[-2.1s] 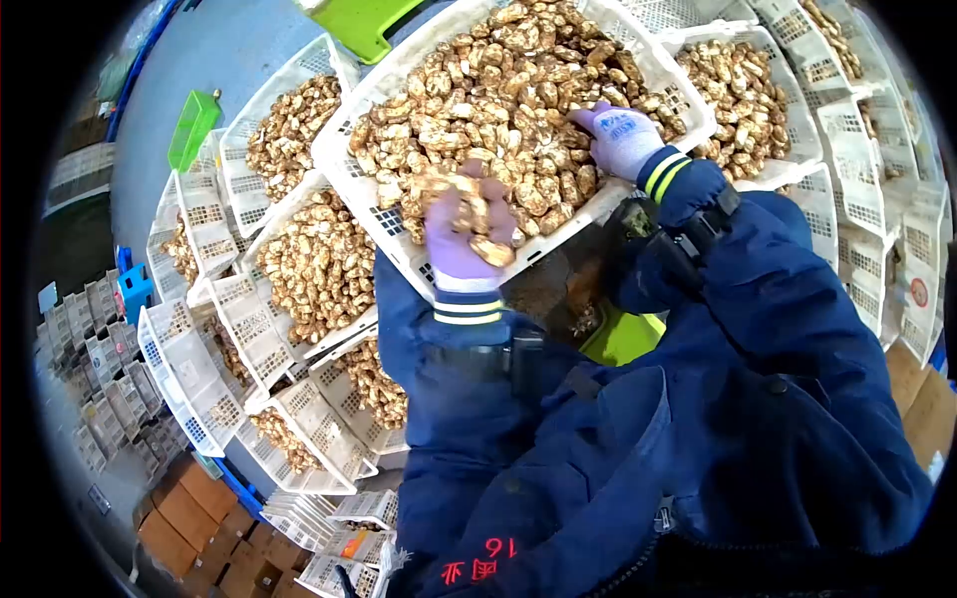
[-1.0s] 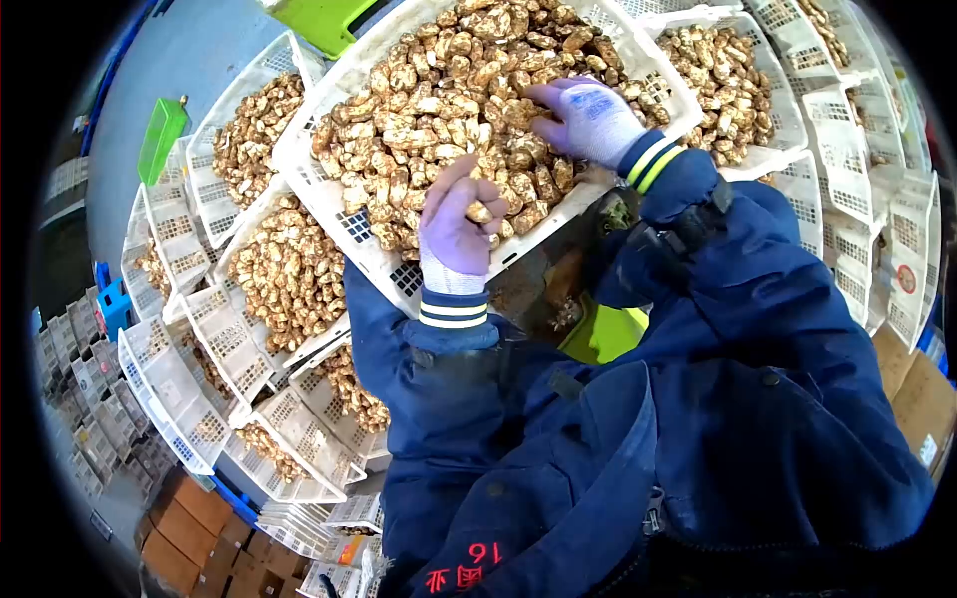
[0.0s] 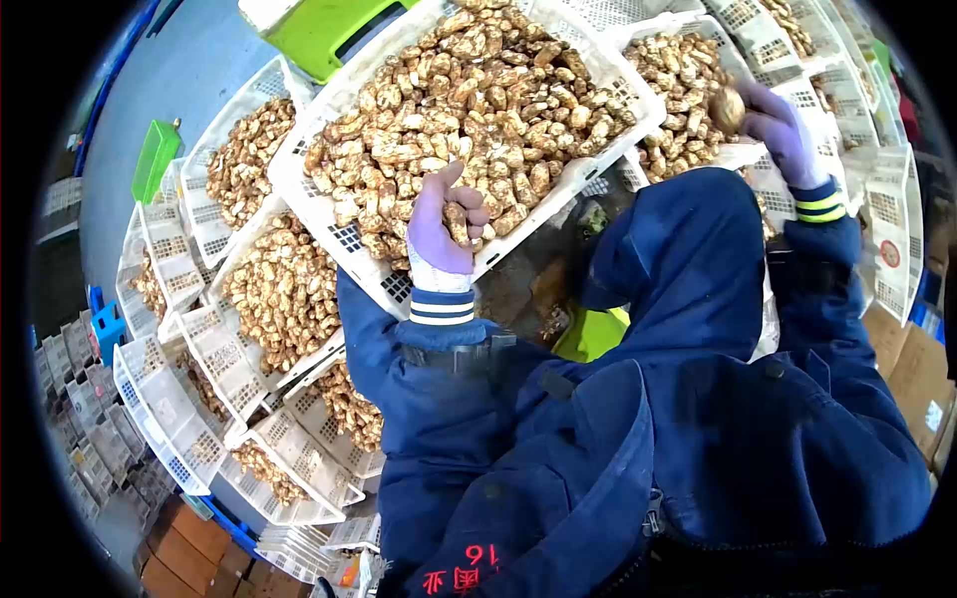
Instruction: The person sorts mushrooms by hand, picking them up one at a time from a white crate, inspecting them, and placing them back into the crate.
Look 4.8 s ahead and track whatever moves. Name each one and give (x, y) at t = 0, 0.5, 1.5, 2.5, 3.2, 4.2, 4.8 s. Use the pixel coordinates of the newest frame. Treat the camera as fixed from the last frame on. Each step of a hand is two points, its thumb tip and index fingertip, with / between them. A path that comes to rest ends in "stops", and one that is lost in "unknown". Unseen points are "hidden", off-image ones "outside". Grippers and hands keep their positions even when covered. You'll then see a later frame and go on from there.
handful of brown and cream mushrooms: (458, 223) (474, 226) (464, 220) (448, 212) (446, 217) (415, 221) (418, 218)
thick pale-stemmed mushroom: hidden hidden hidden hidden (432, 119) (760, 136) hidden
left hand: (427, 179)/(460, 168) (462, 181)/(482, 169) (444, 176)/(443, 151) (416, 177)/(454, 180) (421, 178)/(434, 155) (379, 187)/(393, 171) (397, 186)/(409, 172)
right hand: (745, 115)/(724, 89) (545, 109)/(536, 95) (493, 96)/(478, 114) (481, 121)/(484, 107) (448, 112)/(422, 102) (774, 140)/(764, 123) (457, 143)/(441, 129)

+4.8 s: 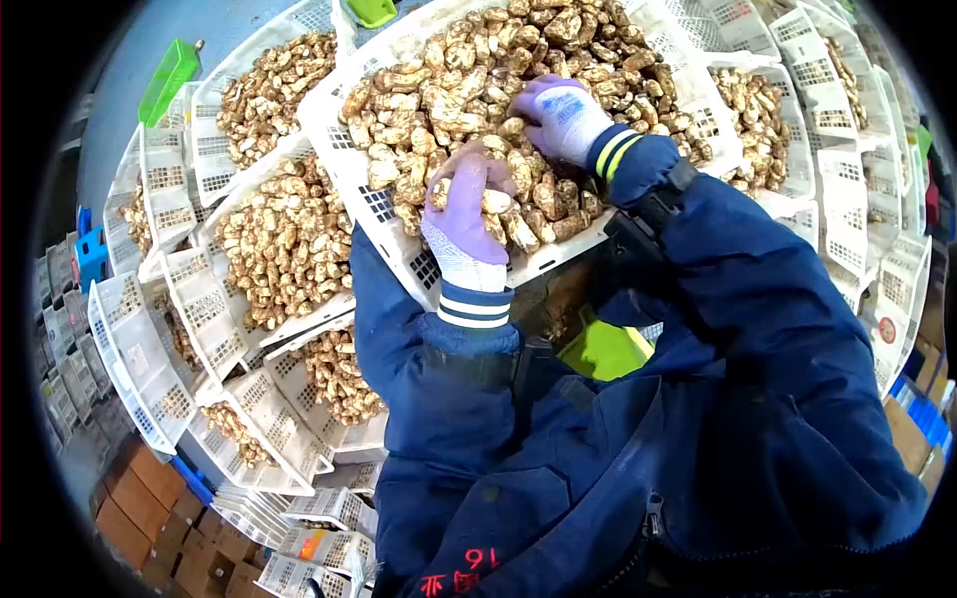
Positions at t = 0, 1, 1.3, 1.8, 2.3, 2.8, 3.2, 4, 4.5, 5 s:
handful of brown and cream mushrooms: (487, 206) (501, 226) (491, 218) (496, 212) (472, 209) (473, 208) (474, 214) (491, 207) (491, 211) (505, 218)
small brown mushroom: hidden hidden hidden (539, 104) (572, 103) (538, 124) hidden hidden hidden hidden
plump brown mushroom: hidden hidden hidden hidden hidden hidden hidden (524, 78) (702, 115) hidden
left hand: (474, 164)/(485, 150) (499, 187)/(509, 171) (487, 179)/(493, 166) (492, 171)/(499, 156) (465, 185)/(462, 148) (474, 173)/(476, 153) (482, 178)/(484, 159) (490, 176)/(505, 161) (485, 171)/(488, 150) (507, 183)/(518, 161)
right hand: (530, 127)/(516, 107) (834, 263)/(834, 233) (530, 118)/(533, 98) (561, 90)/(545, 91) (586, 109)/(573, 108) (552, 127)/(547, 126) (816, 237)/(817, 234) (539, 85)/(539, 73) (726, 139)/(700, 119) (788, 175)/(787, 151)

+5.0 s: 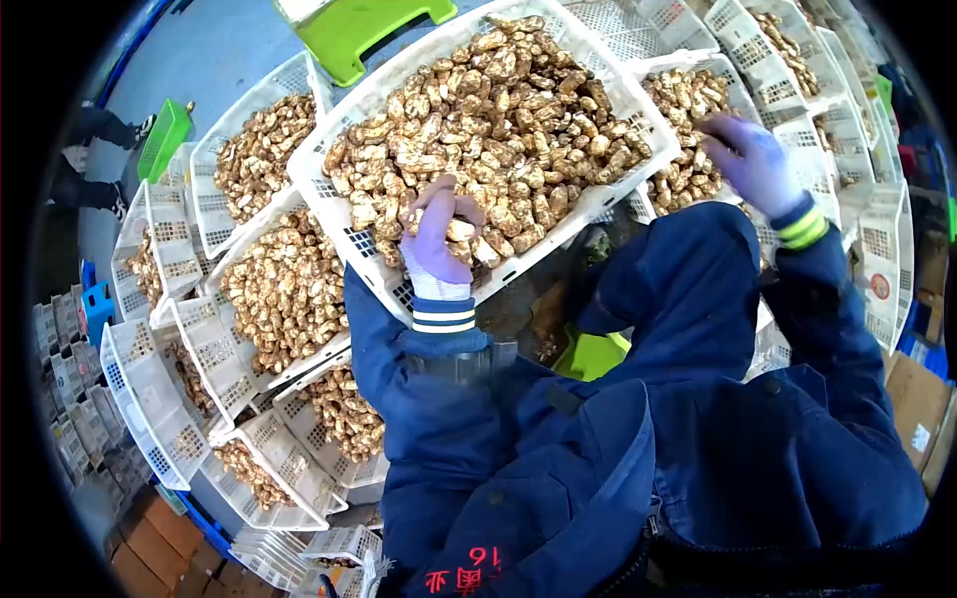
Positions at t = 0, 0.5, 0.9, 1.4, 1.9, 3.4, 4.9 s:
handful of brown and cream mushrooms: (456, 233) (460, 228) (487, 233) (463, 218) (468, 202) (456, 218) hidden
long mottled mushroom: hidden (511, 98) (489, 162) hidden hidden hidden hidden
left hand: (452, 204)/(462, 185) (445, 187)/(462, 176) (483, 206)/(494, 185) (462, 204)/(470, 183) (478, 206)/(490, 196) (421, 196)/(446, 158) (319, 191)/(351, 163)
right hand: (707, 145)/(705, 125) (511, 102)/(516, 91) (521, 158)/(499, 187) (480, 119)/(471, 92) (519, 112)/(494, 108) (500, 175)/(480, 149) (565, 120)/(553, 105)

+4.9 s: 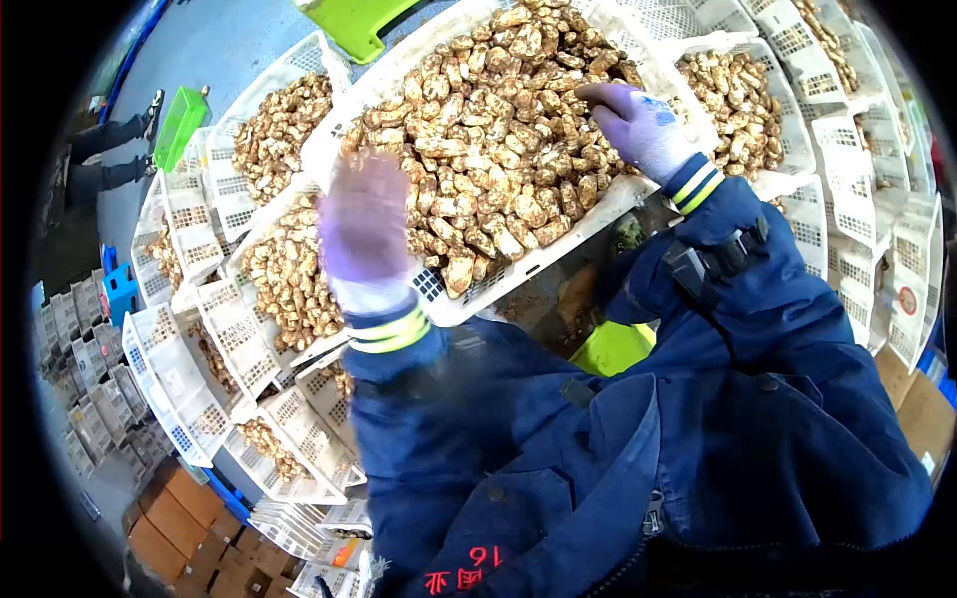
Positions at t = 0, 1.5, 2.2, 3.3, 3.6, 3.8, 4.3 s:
handful of brown and cream mushrooms: hidden (487, 231) (484, 198) (483, 305) (486, 293) (488, 288) (470, 284)
left hand: (327, 190)/(361, 157) (462, 193)/(496, 182) (482, 202)/(483, 169) (487, 297)/(496, 252) (468, 266)/(469, 246) (497, 268)/(475, 248) (416, 251)/(428, 225)
right hand: (595, 107)/(581, 89) (520, 185)/(492, 164) (551, 104)/(534, 105) (433, 200)/(417, 181) (433, 203)/(438, 181) (422, 216)/(426, 179) (433, 175)/(425, 143)

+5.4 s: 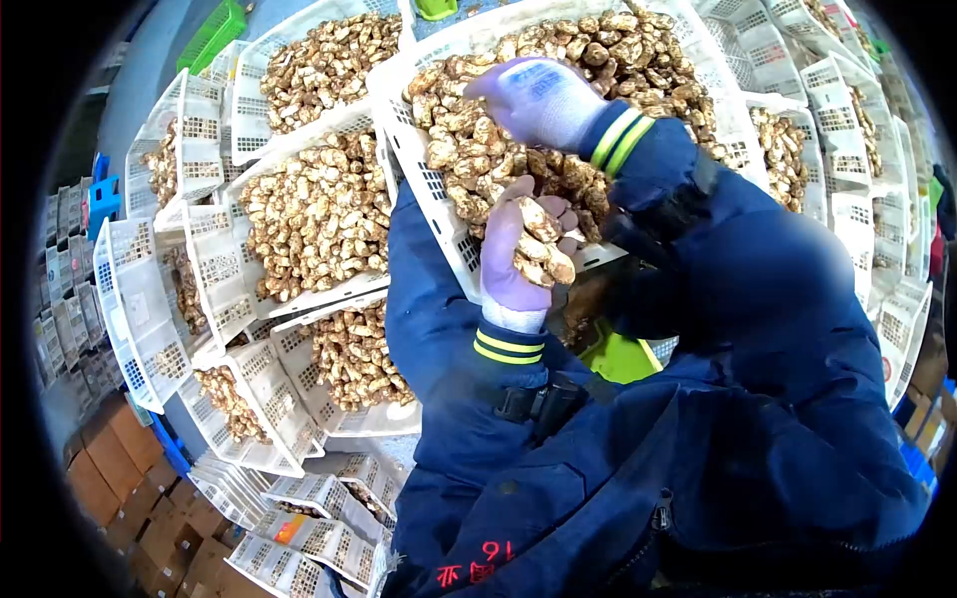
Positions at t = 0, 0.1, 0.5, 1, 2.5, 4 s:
handful of brown and cream mushrooms: (541, 244) (535, 242) (528, 242) (589, 271) hidden hidden
left hand: (503, 210)/(522, 182) (496, 200)/(513, 176) (486, 208)/(501, 183) (545, 232)/(591, 229) (519, 179)/(540, 169) (435, 183)/(417, 164)
right hand: (494, 104)/(472, 88) (475, 133)/(467, 117) (493, 113)/(486, 92) (577, 235)/(578, 194) (484, 78)/(491, 72) (518, 109)/(499, 85)

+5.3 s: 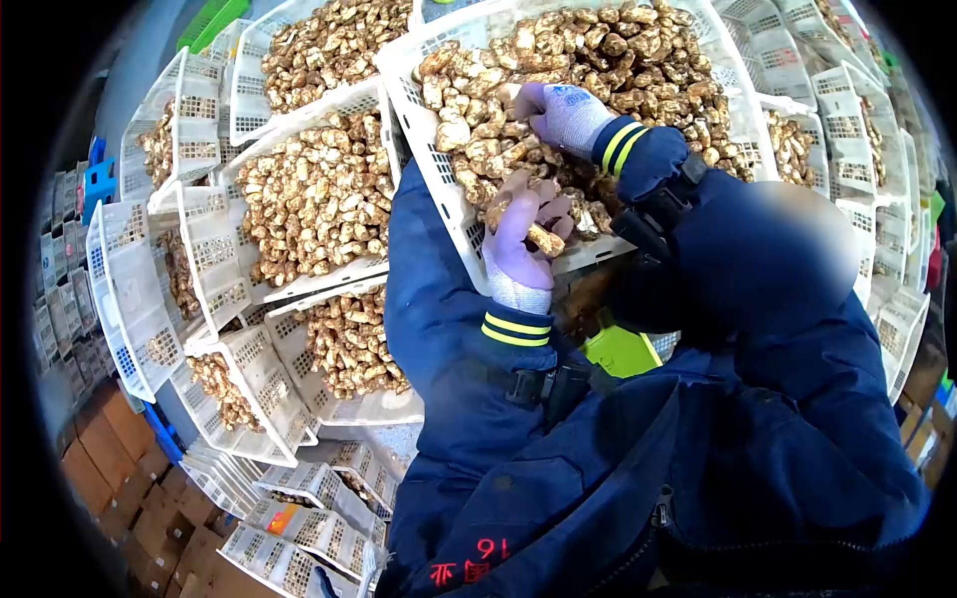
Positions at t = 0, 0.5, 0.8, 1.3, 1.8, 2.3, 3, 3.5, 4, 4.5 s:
handful of brown and cream mushrooms: (535, 235) (527, 229) (530, 219) (534, 225) (562, 214) (566, 229) (554, 222) (558, 213) (419, 121) hidden
left hand: (525, 196)/(523, 179) (508, 196)/(504, 173) (493, 198)/(504, 161) (504, 192)/(526, 176) (533, 195)/(542, 159) (548, 213)/(571, 162) (511, 228)/(540, 154) (534, 189)/(559, 161) (378, 102)/(402, 73) (446, 86)/(446, 73)
right hand: (531, 121)/(522, 111) (525, 120)/(529, 113) (523, 113)/(516, 98) (513, 114)/(498, 99) (587, 128)/(572, 121) (582, 105)/(547, 84) (535, 121)/(502, 108) (578, 171)/(558, 146) (669, 130)/(641, 100) (630, 135)/(604, 106)

